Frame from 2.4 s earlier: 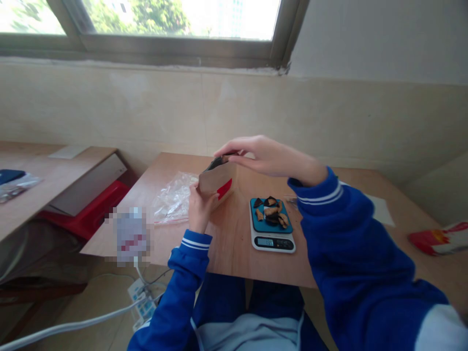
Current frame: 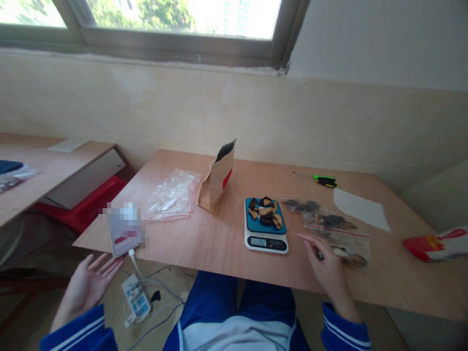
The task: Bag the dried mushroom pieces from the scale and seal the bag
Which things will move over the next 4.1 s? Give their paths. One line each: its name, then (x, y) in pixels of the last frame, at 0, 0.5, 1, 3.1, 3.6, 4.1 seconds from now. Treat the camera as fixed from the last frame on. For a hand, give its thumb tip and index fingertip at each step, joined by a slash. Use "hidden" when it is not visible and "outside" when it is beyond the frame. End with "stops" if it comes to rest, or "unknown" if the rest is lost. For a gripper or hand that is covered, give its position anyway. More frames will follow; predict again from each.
smartphone: (125, 228) (125, 228) (126, 225) (145, 219) (120, 221) hidden
clear zip bag with red seal: hidden hidden hidden hidden (204, 228) (234, 226)
left hand: (99, 255)/(108, 252) (128, 233)/(101, 247) (143, 225)/(111, 237) (164, 231)/(121, 216) (138, 222)/(109, 223) unknown

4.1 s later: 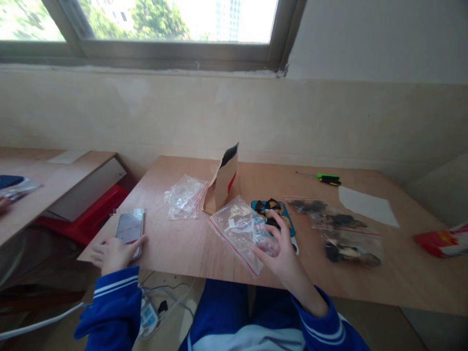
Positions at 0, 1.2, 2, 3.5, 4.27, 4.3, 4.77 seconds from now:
clear zip bag with red seal: (244, 232) (248, 242) (238, 229) (249, 231) (235, 229) stops
large handful of dried mushroom pieces: (274, 212) (274, 212) (272, 214) (255, 236) (232, 228) stops
right hand: (253, 245)/(271, 212) (250, 251)/(250, 255) (274, 220)/(270, 211) (246, 222)/(242, 224) (264, 206)/(254, 198) (261, 208)/(255, 197) (259, 215)/(253, 208)

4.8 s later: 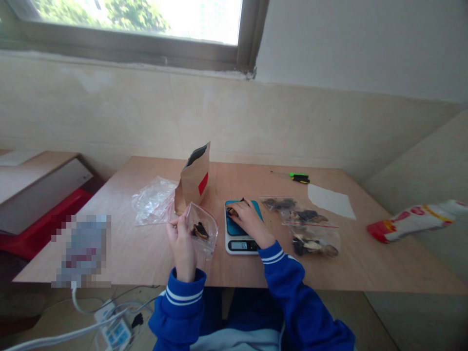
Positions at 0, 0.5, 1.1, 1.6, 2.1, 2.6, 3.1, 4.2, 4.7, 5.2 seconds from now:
clear zip bag with red seal: (202, 232) (204, 233) (205, 236) (209, 229) (221, 223) (225, 233) (229, 234) (224, 243) (235, 251) (237, 250)
large handful of dried mushroom pieces: (200, 231) (203, 231) (204, 234) (211, 228) (216, 228) (221, 236) (226, 239) (222, 247) (235, 255) (238, 257)
single dried mushroom piece: (244, 201) (237, 200) (230, 200) hidden hidden hidden hidden hidden hidden hidden
left hand: (182, 214)/(181, 223) (186, 216)/(186, 223) (188, 218)/(187, 224) (189, 216)/(192, 220) (196, 214)/(198, 213) (197, 211)/(199, 214) (195, 221)/(199, 222) (215, 236)/(220, 237) (226, 238)/(229, 240) (231, 236)/(233, 238)
right hand: (231, 215)/(226, 208) (224, 210)/(223, 193) (232, 207)/(232, 201) (217, 244)/(226, 212) (243, 216)/(242, 214) (252, 216)/(247, 214) (262, 216)/(251, 220) (232, 234)/(231, 220) (244, 233)/(240, 238) (242, 233)/(240, 238)

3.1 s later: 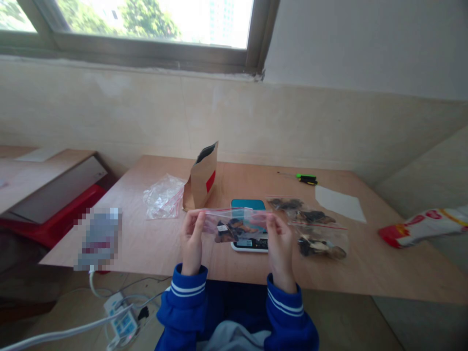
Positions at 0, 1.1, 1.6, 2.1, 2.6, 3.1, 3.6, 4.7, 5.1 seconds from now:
clear zip bag with red seal: (235, 228) (230, 235) (241, 244) (243, 243) (245, 241) (242, 244) (241, 240) (227, 235) (228, 240)
large handful of dried mushroom pieces: (233, 232) (229, 238) (240, 247) (243, 248) (245, 247) (242, 250) (242, 245) (227, 240) (228, 245)
left hand: (203, 214)/(206, 216) (222, 229)/(226, 230) (232, 232)/(235, 233) (237, 229)/(239, 231) (243, 227)/(241, 224) (239, 227)/(238, 229) (233, 224)/(233, 223) (224, 228)/(223, 227) (225, 230)/(225, 229)
right hand: (268, 212)/(257, 216) (238, 228)/(238, 214) (250, 227)/(246, 232) (248, 227)/(246, 231) (254, 226)/(250, 231) (247, 226)/(242, 230) (249, 225)/(243, 234) (239, 225)/(236, 220) (235, 225)/(235, 231)

